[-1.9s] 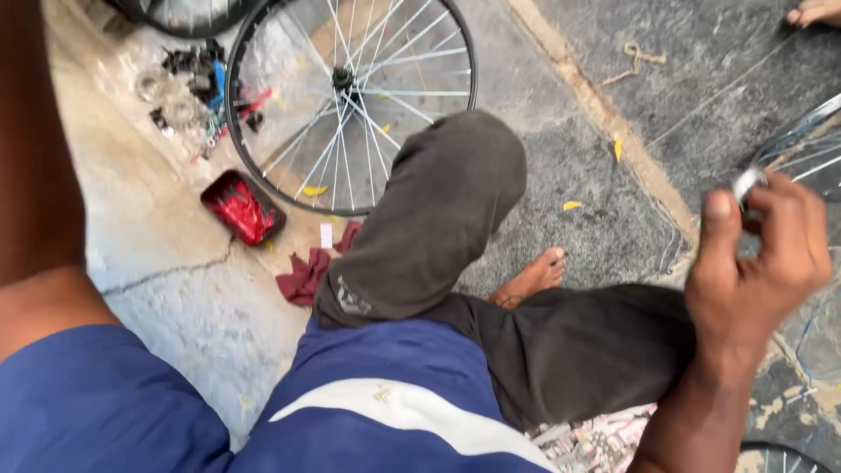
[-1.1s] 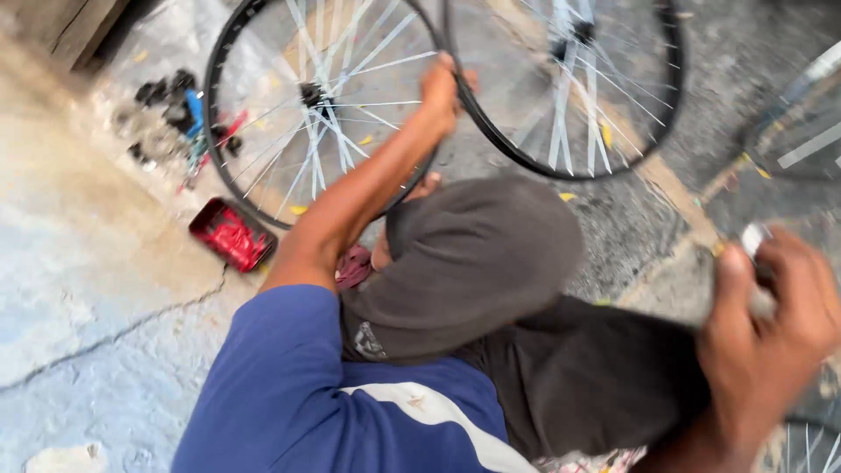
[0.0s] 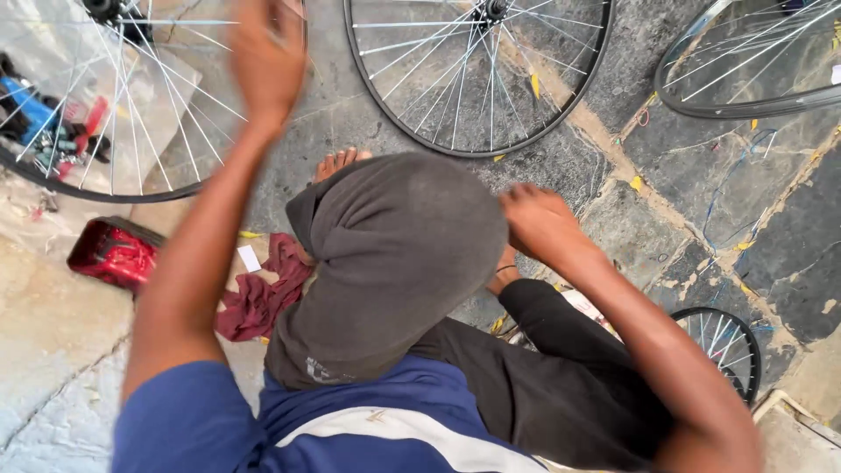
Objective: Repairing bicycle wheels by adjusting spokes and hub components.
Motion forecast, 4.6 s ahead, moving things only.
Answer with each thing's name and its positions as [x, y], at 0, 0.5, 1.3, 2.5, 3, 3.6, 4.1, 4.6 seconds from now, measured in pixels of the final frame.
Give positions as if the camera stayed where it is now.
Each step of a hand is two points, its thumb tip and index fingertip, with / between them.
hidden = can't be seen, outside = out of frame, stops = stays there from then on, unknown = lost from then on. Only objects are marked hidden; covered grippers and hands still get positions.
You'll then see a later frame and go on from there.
round metal spoke wrench: [534, 211] [452, 186] [474, 165] [399, 129] [399, 131] [398, 139] [389, 136] [383, 127]
small black-rimmed bicycle wheel: [486, 16] [486, 16] [503, 136] [506, 113] [512, 109] [508, 118] [506, 116] [500, 114]
large black-rimmed bicycle wheel: [112, 13] [161, 40] stops
left hand: [276, 13]/[262, 18] [354, 57]/[338, 44] [401, 157]/[390, 127] [381, 125]/[394, 115] [387, 140]/[403, 132] [379, 135]/[394, 140] [368, 126]/[382, 131] [363, 124]/[375, 127]
right hand: [498, 223]/[507, 211] [444, 199]/[458, 191] [465, 167]/[477, 171] [401, 141]/[407, 121] [403, 144]/[413, 121] [402, 151]/[408, 143] [392, 141]/[397, 125] [383, 140]/[390, 125]

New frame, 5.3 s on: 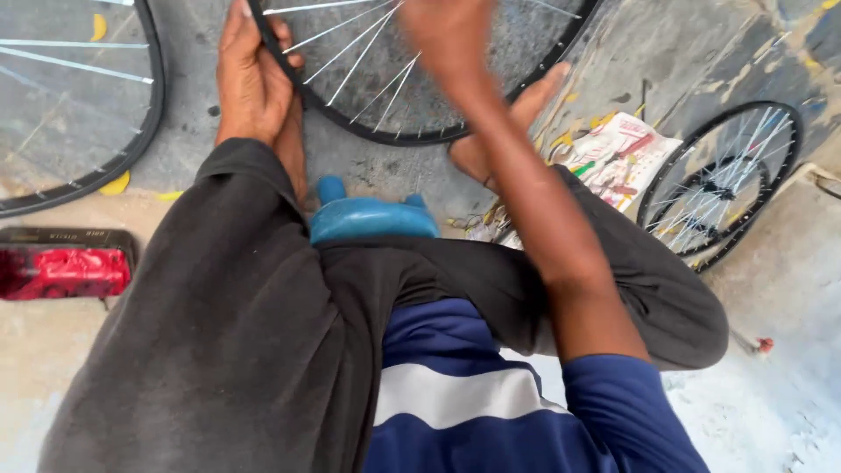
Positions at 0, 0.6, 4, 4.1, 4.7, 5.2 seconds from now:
small black-rimmed bicycle wheel: [420, 33] outside [433, 20] outside outside outside
left hand: [254, 17]/outside [242, 35]/[285, 31] [251, 7]/outside outside outside outside
right hand: [440, 87]/[457, 93] outside unknown

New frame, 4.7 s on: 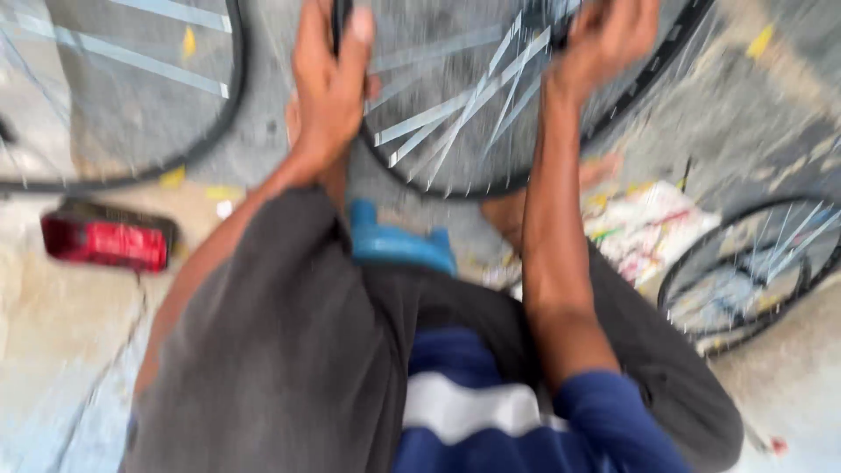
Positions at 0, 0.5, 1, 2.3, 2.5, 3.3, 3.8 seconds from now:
round metal spoke wrench: hidden hidden [798, 5] hidden hidden [655, 64] hidden
small black-rimmed bicycle wheel: [532, 33] [530, 26] [521, 26] [631, 144] [632, 116] [618, 106] [626, 141]
left hand: [338, 5]/[348, 21] [320, 0]/[343, 19] outside [576, 304]/[632, 291] [590, 292]/[620, 285] [510, 275]/[514, 268] [516, 297]/[530, 286]
right hand: outside outside [792, 48]/[754, 22] [657, 90]/[632, 88] [664, 92]/[642, 82] [684, 62]/[662, 56] [664, 92]/[656, 73]

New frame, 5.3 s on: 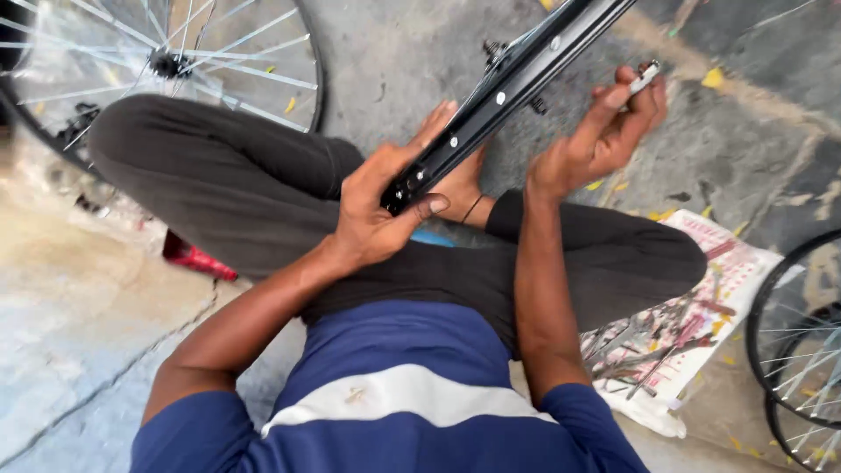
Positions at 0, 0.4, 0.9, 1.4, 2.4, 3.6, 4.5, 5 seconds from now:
round metal spoke wrench: [643, 79] [437, 120] [402, 137] [415, 136] [439, 123] [395, 118] [388, 110] [394, 115]
small black-rimmed bicycle wheel: [513, 81] [483, 99] [481, 106] [481, 109] [472, 110] [469, 106] [487, 93] [496, 97]
left hand: [444, 199]/[429, 147] [374, 144]/[375, 99] [367, 122]/[373, 119] [367, 114]/[385, 87] [370, 119]/[391, 110] [364, 113]/[366, 82] [358, 103]/[360, 75] [375, 112]/[376, 93]
right hand: [624, 98]/[615, 81] [422, 147]/[454, 109] [392, 153]/[398, 133] [414, 140]/[427, 128] [421, 146]/[433, 126] [399, 142]/[398, 102] [380, 118]/[388, 68] [378, 133]/[391, 79]

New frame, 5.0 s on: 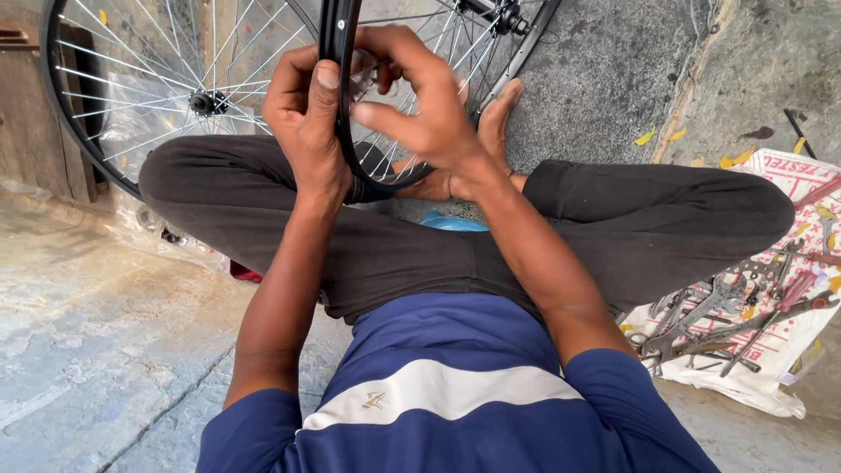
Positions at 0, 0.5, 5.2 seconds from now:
small black-rimmed bicycle wheel: [460, 29] [464, 25] [472, 84]
left hand: [330, 70]/[337, 55] [335, 65]/[344, 54] outside
right hand: [353, 98]/[350, 38] [367, 100]/[365, 53] [574, 76]/[604, 21]

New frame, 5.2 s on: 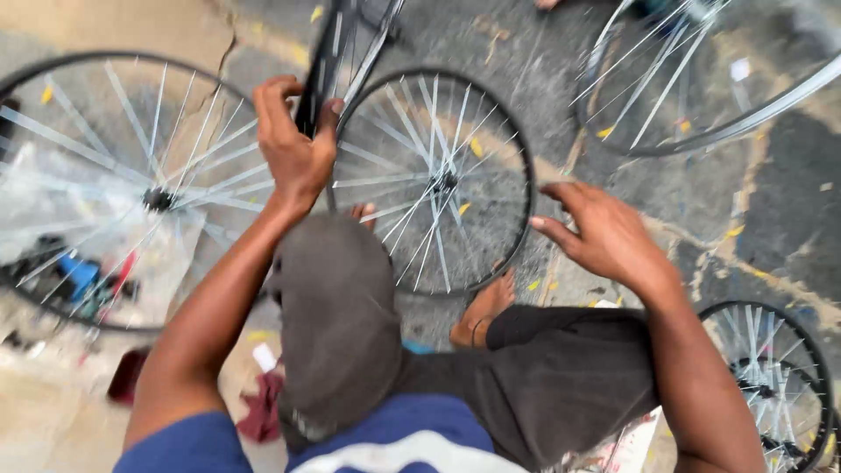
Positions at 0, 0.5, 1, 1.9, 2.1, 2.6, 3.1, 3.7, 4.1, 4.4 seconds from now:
round metal spoke wrench: hidden hidden hidden hidden [342, 131] [328, 139] [357, 150] [437, 130] [397, 183] [385, 187]
black-rimmed bicycle wheel with wide hub: [344, 53] [387, 53] [330, 80] [349, 90] [360, 78] [374, 84] [384, 83] [361, 89] [375, 98] [366, 99]
left hand: [320, 80]/[292, 50] [443, 36]/outside [366, 30]/outside [268, 192]/[291, 177] [282, 173]/[288, 158] [297, 167]/[298, 154] [324, 165]/[298, 146] [333, 125]/[327, 90] [337, 146]/[332, 126] [328, 148]/[321, 123]

